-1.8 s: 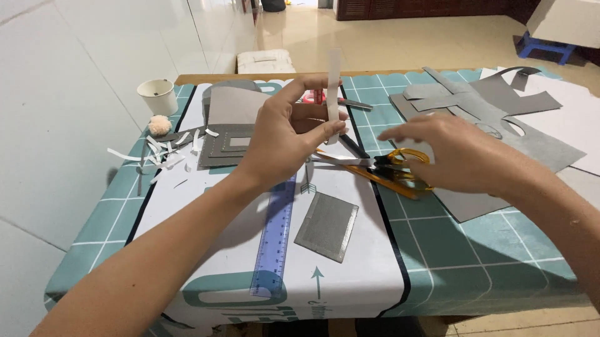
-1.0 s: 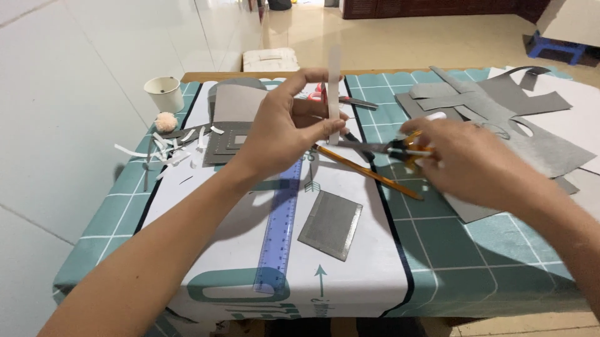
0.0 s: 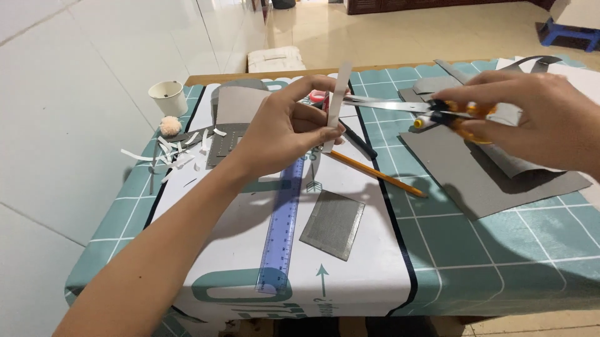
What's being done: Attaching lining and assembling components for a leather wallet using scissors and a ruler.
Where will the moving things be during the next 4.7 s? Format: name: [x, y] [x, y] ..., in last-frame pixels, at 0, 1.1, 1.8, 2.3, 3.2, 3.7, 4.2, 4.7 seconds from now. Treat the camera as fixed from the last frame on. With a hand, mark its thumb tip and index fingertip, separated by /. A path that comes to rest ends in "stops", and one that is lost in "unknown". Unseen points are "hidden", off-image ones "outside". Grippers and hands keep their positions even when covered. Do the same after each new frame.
yellow-handled scissors: [433, 110] [419, 117] [387, 77] [396, 78] [382, 86] [365, 97] [340, 123] [338, 125]
white double-sided tape strip: [337, 106] [333, 99] [314, 51] [333, 81] [349, 90] [338, 101] [299, 71] [302, 76]
left hand: [343, 138]/[343, 96] [339, 136]/[340, 82] [354, 133]/[316, 56] [336, 143]/[336, 89] [336, 101]/[341, 99] [336, 102]/[335, 106] [291, 66]/[296, 70] [292, 71]/[302, 76]
right hand: [464, 125]/[435, 92] [454, 118]/[416, 101] [372, 101]/[393, 67] [382, 96]/[393, 73] [360, 113]/[372, 88] [351, 122]/[355, 102] [340, 141]/[327, 133] [329, 145]/[322, 136]

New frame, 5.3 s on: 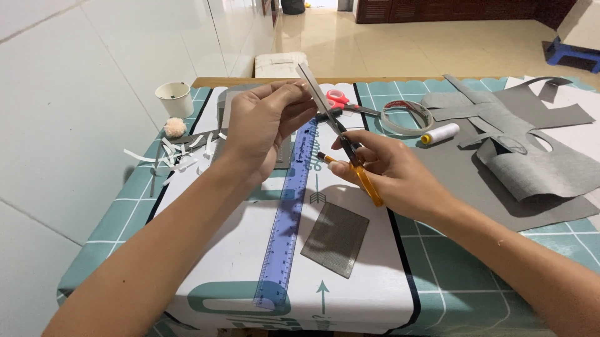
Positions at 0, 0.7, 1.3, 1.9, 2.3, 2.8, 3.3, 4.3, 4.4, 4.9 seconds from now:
yellow-handled scissors: [343, 140] [344, 141] [345, 142] [346, 142] [351, 141] [357, 132] [359, 132] [360, 136] [358, 137] [363, 145]
white double-sided tape strip: [312, 88] [315, 89] [317, 88] [316, 87] [319, 98] [323, 106] [316, 111] [301, 62] [297, 65] [246, 70]
white double-sided tape strip: hidden hidden hidden hidden [327, 84] [329, 77] [328, 76] [334, 75] [331, 79] [298, 71]
left hand: [305, 86]/[309, 86] [310, 86]/[314, 85] [312, 84]/[316, 85] [309, 82]/[316, 84] [311, 85]/[317, 92] [320, 96]/[318, 103] [313, 89]/[320, 95] [316, 83]/[296, 64] [316, 90]/[292, 68] [280, 81]/[245, 68]
right hand: [331, 167]/[324, 146] [334, 173]/[329, 156] [331, 173]/[330, 166] [333, 170]/[330, 164] [335, 164]/[335, 168] [339, 152]/[339, 156] [343, 155]/[340, 143] [341, 159]/[349, 149] [341, 162]/[354, 134] [347, 174]/[360, 119]

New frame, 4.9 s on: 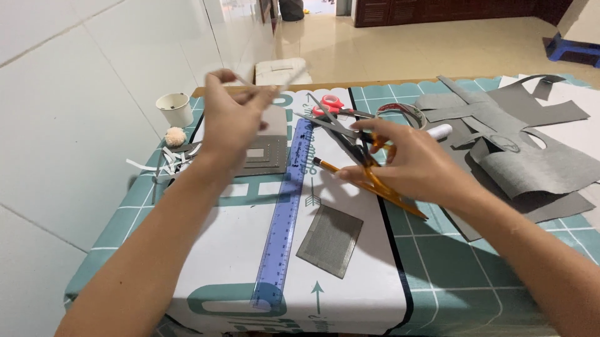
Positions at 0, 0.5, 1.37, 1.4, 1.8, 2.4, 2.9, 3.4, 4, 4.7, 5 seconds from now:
yellow-handled scissors: [356, 148] [371, 151] [380, 159] stops
small gray leather rectangle: [330, 241] [330, 241] [330, 241] [330, 241] [330, 241] [330, 241] [332, 242] [325, 163] [337, 154] [342, 156] [340, 158]
white double-sided tape strip: [240, 80] [322, 131] [330, 149] [330, 149] [328, 125] [329, 104] [363, 159] [308, 74] [302, 59] [302, 54] [306, 54]
white double-sided tape strip: [291, 79] [307, 124] [336, 204] [336, 204] [342, 165] [345, 157] [407, 99] [392, 97] [360, 136] stops
left hand: [273, 89]/[240, 78] [331, 182]/[323, 136] [326, 194]/[327, 150] [327, 193]/[327, 149] [335, 167]/[327, 130] [336, 165]/[331, 109] [332, 246]/[355, 169] [333, 158]/[310, 86] [343, 139]/[309, 69] [350, 137]/[308, 61] [346, 137]/[313, 62]
right hand: [341, 177]/[353, 123] [388, 163]/[384, 133] [355, 212]/[350, 211] [355, 213]/[349, 211] [348, 154]/[355, 159] [350, 157]/[357, 169] [379, 127]/[406, 91] [392, 105]/[393, 105] [360, 134]/[351, 137] [358, 130]/[347, 134] [358, 130]/[345, 135]

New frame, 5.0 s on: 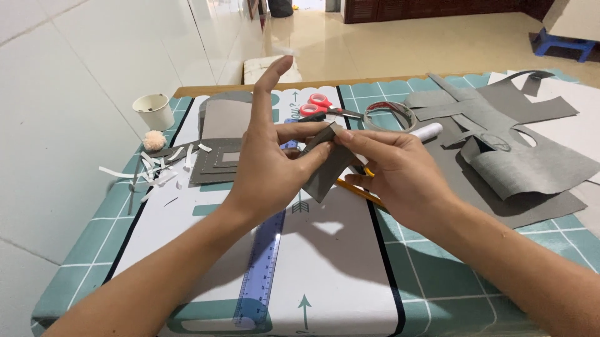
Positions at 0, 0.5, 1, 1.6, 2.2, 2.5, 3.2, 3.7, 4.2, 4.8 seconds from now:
small gray leather rectangle: [324, 163] [324, 163] [322, 169] [315, 155] [304, 144] [300, 147] [305, 159] [306, 159] [300, 154] [309, 163]
white double-sided tape strip: [285, 51] [286, 53] [285, 57] [285, 59] [254, 38] [251, 47] [262, 57] [265, 62] [263, 62] [279, 71]
white double-sided tape strip: [343, 134] [344, 134] [342, 141] [339, 149] [326, 129] [320, 132] [326, 135] [328, 136] [322, 134] [328, 135]
left hand: [331, 139]/[293, 60] [330, 141]/[294, 62] [332, 129]/[293, 67] [325, 128]/[286, 72] [308, 108]/[259, 53] [306, 106]/[258, 60] [315, 112]/[266, 70] [317, 113]/[267, 75] [311, 109]/[264, 76] [315, 117]/[281, 80]
right hand: [343, 132]/[330, 137] [344, 132]/[331, 137] [337, 136]/[322, 140] [353, 118]/[333, 145] [337, 146]/[331, 152] [333, 153]/[326, 160] [339, 151]/[339, 154] [342, 152]/[342, 160] [335, 154]/[334, 166] [335, 146]/[329, 150]

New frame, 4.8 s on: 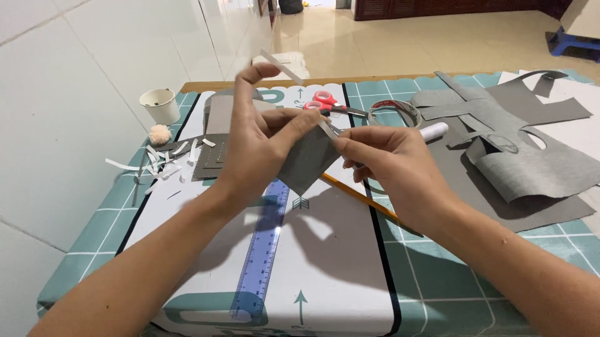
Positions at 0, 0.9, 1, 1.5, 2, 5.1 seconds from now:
small gray leather rectangle: [308, 159] [311, 159] [311, 160] [310, 164] [321, 169] [311, 176]
white double-sided tape strip: [280, 66] [292, 86] [293, 91] [292, 100] [303, 100] hidden
white double-sided tape strip: [328, 131] [325, 132] [325, 134] [324, 136] [338, 145] hidden
left hand: [315, 113]/[283, 76] [317, 131]/[294, 94] [320, 132]/[294, 99] [316, 130]/[291, 105] [323, 140]/[302, 105] [32, 285]/outside
right hand: [335, 143]/[330, 147] [336, 145]/[330, 153] [336, 147]/[329, 155] [336, 148]/[332, 158] [334, 143]/[330, 148] [325, 155]/[319, 160]

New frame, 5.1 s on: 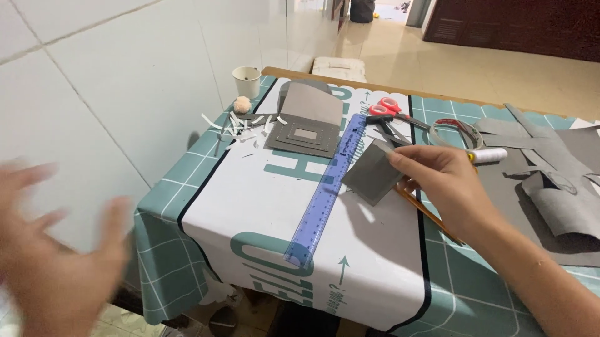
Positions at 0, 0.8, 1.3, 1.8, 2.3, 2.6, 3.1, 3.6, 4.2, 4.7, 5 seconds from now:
small gray leather rectangle: [374, 172] [390, 160] [417, 133] [438, 122] [433, 126] [428, 126] [428, 128] [422, 129] [424, 132] [418, 137] [415, 134]
white double-sided tape strip: hidden [411, 170] [415, 158] [419, 147] hidden hidden hidden hidden hidden hidden hidden
left hand: [154, 197]/[88, 157] [406, 146]/[420, 130] [411, 127]/[407, 87] [414, 147]/[422, 139] [419, 152]/[422, 141] [412, 150]/[423, 143] [420, 156]/[422, 147] [413, 161]/[420, 156] [412, 165]/[424, 161] [409, 166]/[417, 172] [413, 161]/[421, 160]
right hand: [393, 156]/[385, 160] [416, 145]/[412, 139] [418, 151]/[412, 143] [434, 138]/[428, 134] [417, 139]/[419, 134] [417, 145]/[420, 131] [419, 145]/[419, 135] [411, 152]/[411, 141] [412, 153]/[412, 141] [407, 155]/[408, 146] [410, 151]/[408, 142]

